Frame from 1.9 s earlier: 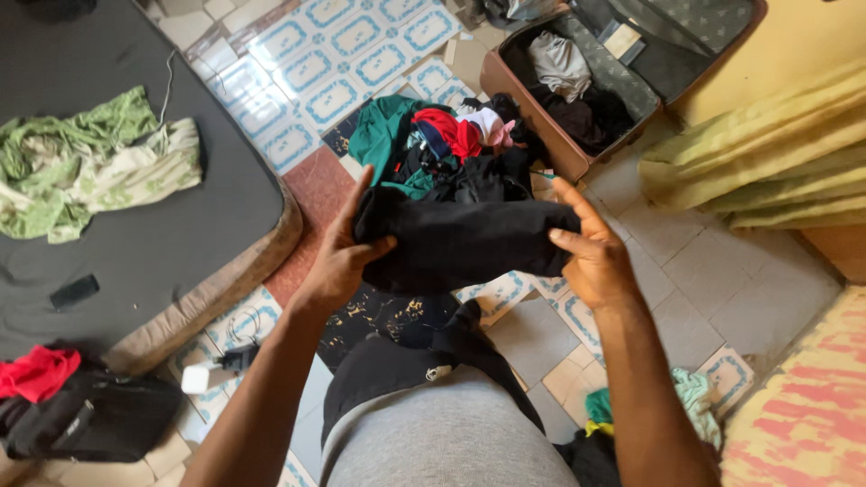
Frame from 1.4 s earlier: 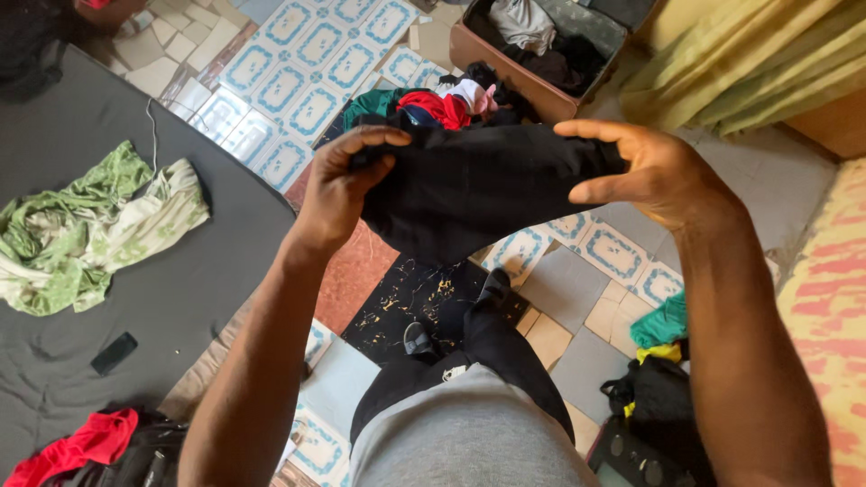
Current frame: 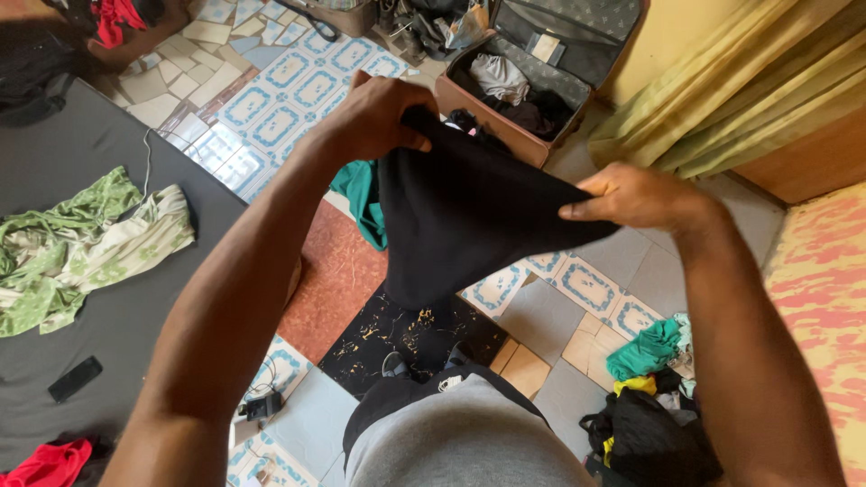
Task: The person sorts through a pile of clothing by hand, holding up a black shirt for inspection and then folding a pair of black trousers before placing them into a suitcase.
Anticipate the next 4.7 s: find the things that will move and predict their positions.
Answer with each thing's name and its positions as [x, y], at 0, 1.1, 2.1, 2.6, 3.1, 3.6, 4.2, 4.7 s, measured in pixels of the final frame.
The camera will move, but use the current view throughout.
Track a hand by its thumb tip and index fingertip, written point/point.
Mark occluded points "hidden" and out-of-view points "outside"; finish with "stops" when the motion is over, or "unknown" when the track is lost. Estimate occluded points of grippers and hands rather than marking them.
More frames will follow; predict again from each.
black garment: [467, 210] [502, 218] [490, 188] [478, 182] [482, 224] [500, 197] [485, 202] [477, 225]
left hand: [429, 150]/[433, 115] [524, 199]/[497, 140] [444, 149]/[453, 120] [451, 138]/[456, 111] [510, 183]/[511, 128] [488, 169]/[501, 142] [405, 155]/[452, 175] [442, 220]/[448, 190]
right hand: [565, 214]/[577, 211] [522, 144]/[516, 146] [580, 190]/[580, 184] [571, 172]/[571, 177] [527, 153]/[507, 150] [528, 231]/[539, 179] [538, 199]/[531, 169] [567, 234]/[526, 217]

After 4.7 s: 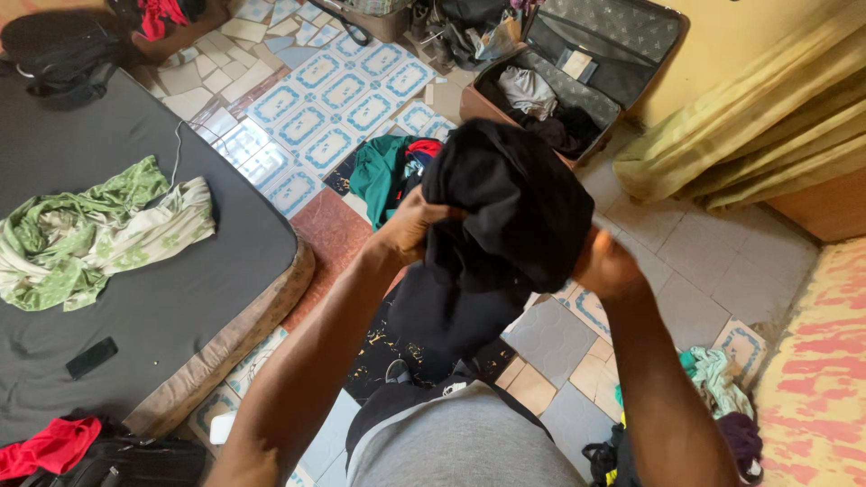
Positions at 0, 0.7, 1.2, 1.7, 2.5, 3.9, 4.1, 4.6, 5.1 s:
black garment: [498, 223] [486, 255] [492, 279] [503, 218] [505, 262] [499, 269] [494, 266] [490, 241] [483, 227]
left hand: [462, 216]/[470, 186] [449, 275]/[460, 233] [455, 276]/[460, 252] [450, 230]/[453, 209] [456, 229]/[467, 206] [460, 247]/[460, 217] [459, 248]/[467, 198] [435, 221]/[444, 194] [432, 196]/[434, 170]
right hand: [591, 236]/[548, 217] [533, 284]/[519, 253] [540, 276]/[526, 266] [558, 267]/[550, 226] [588, 203]/[570, 195] [593, 262]/[567, 244] [608, 301]/[571, 265] [557, 252]/[574, 221] [566, 217]/[572, 192]

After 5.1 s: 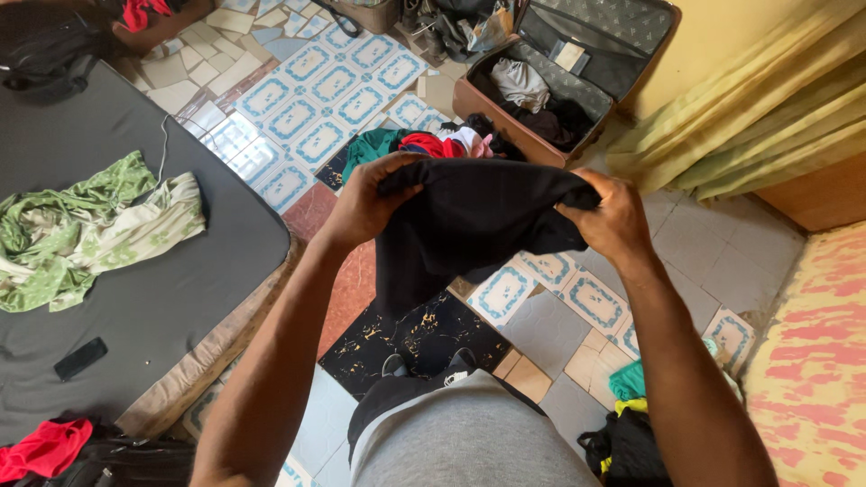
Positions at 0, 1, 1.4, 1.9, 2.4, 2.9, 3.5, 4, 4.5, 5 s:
black garment: [474, 219] [488, 226] [491, 234] [498, 244] [519, 256] [516, 257] [529, 251] [520, 249] [535, 221] [493, 219]
left hand: [421, 189]/[423, 162] [431, 192]/[427, 170] [433, 206]/[425, 183] [428, 243]/[437, 222] [425, 219]/[451, 208] [458, 213]/[455, 197] [462, 220]/[477, 217] [512, 163]/[516, 163] [469, 242]/[457, 172] [464, 168]/[455, 159]
right hand: [556, 208]/[562, 182] [563, 211]/[564, 179] [568, 212]/[573, 176] [576, 218]/[574, 186] [609, 223]/[598, 193] [589, 233]/[580, 220] [575, 222]/[569, 213] [535, 263]/[558, 186] [601, 185]/[587, 171] [564, 201]/[530, 193]

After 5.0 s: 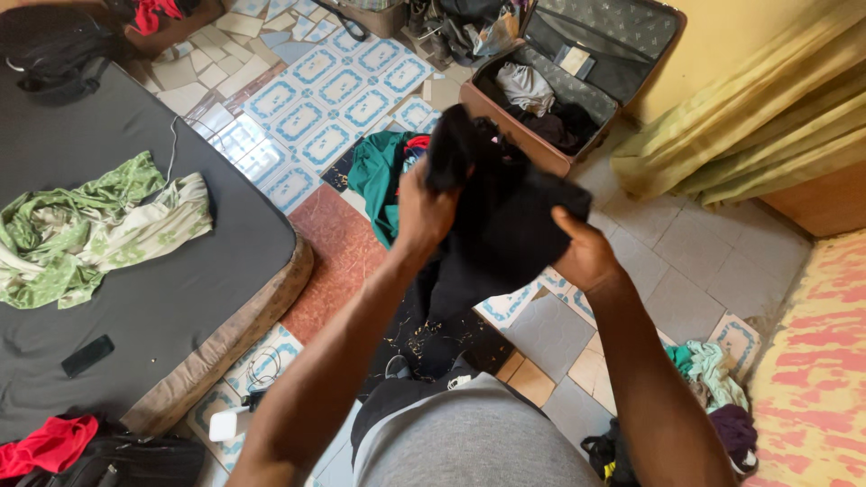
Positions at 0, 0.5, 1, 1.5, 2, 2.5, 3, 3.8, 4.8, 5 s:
black garment: [494, 223] [491, 195] [508, 161] [499, 156] [495, 159] [494, 166] [510, 186] [548, 203] [513, 261] [505, 258]
left hand: [466, 173]/[457, 164] [483, 124]/[490, 124] [499, 131]/[480, 103] [524, 166]/[506, 130] [501, 110]/[491, 96] [496, 117]/[506, 121] [540, 120]/[540, 110] [518, 275]/[518, 260] [515, 214]/[499, 137] [512, 189]/[487, 124]
right hand: [564, 206]/[531, 199] [496, 255]/[517, 190] [549, 156]/[553, 132] [516, 146]/[514, 118] [526, 201]/[526, 200] [582, 138]/[573, 135] [530, 155]/[533, 121] [595, 125]/[586, 116] [595, 261]/[538, 243] [518, 271]/[519, 250]

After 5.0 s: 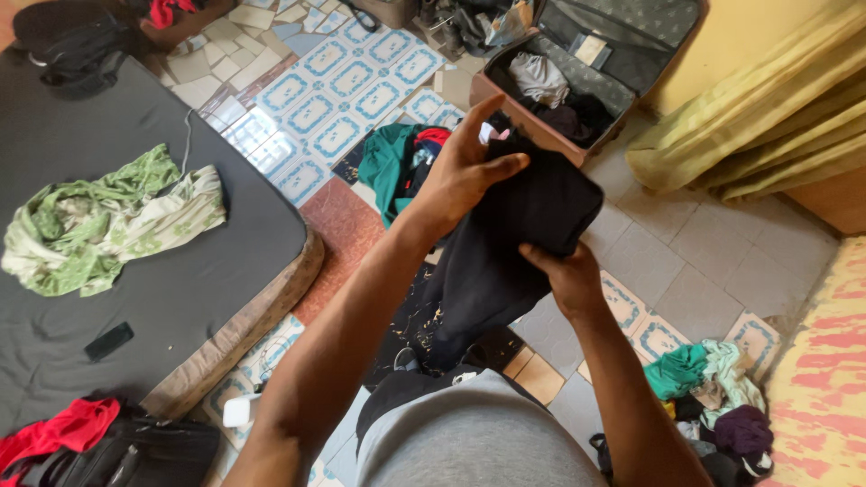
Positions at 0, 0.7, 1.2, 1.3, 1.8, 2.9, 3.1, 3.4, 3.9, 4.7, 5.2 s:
black garment: [514, 237] [542, 252] [535, 306] [535, 312] [524, 259] [541, 220] [562, 195] [548, 175] [558, 217] [509, 210] [517, 209]
left hand: [524, 163]/[500, 90] [503, 300]/[511, 270] [520, 315]/[500, 228] [521, 314]/[515, 242] [510, 270]/[497, 182] [533, 272]/[510, 206] [527, 220]/[513, 176] [508, 191]/[506, 147] [502, 203]/[527, 165] [477, 184]/[491, 179] [480, 241]/[490, 212]
right hand: [527, 250]/[530, 228] [591, 196]/[576, 201] [568, 249]/[579, 255] [563, 260]/[579, 251] [565, 291]/[541, 245] [504, 261]/[528, 221] [543, 240]/[551, 215] [606, 233]/[563, 238] [609, 223]/[535, 218] [532, 252]/[543, 226] [536, 257]/[530, 230]

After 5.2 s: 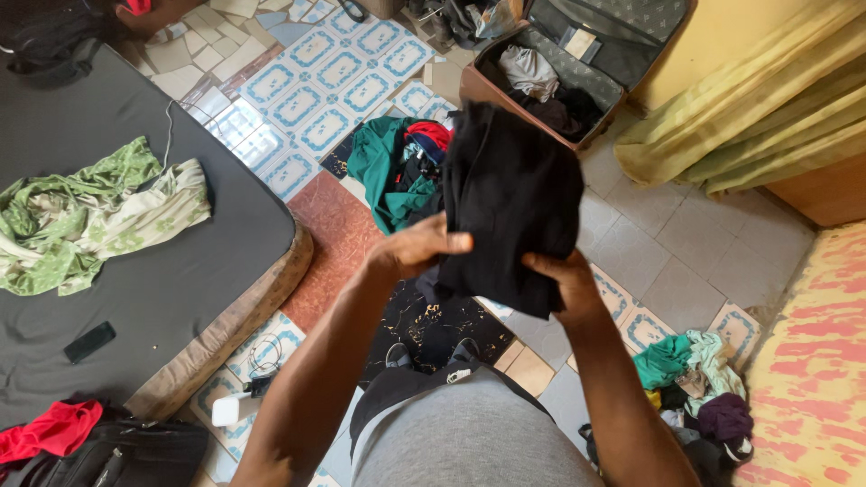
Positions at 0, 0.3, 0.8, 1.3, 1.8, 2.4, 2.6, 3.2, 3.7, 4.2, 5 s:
black garment: [509, 210] [524, 228] [506, 248] [573, 187] [496, 269] [507, 235] [514, 232] [551, 201] [501, 218] [470, 240] [497, 304]
left hand: [473, 241]/[482, 212] [489, 269]/[497, 243] [471, 286]/[488, 261] [478, 279]/[499, 289] [435, 216]/[484, 223] [473, 200]/[492, 199] [494, 197]/[507, 183] [460, 248]/[461, 253] [438, 221]/[492, 222] [443, 221]/[486, 219] [486, 283]/[503, 242]
right hand: [527, 258]/[521, 231] [537, 251]/[533, 222] [546, 224]/[523, 221] [604, 188]/[606, 163] [537, 274]/[515, 237] [532, 245]/[532, 209] [538, 234]/[528, 209] [598, 194]/[572, 175] [514, 240]/[515, 201] [555, 248]/[545, 228] [521, 315]/[517, 256]

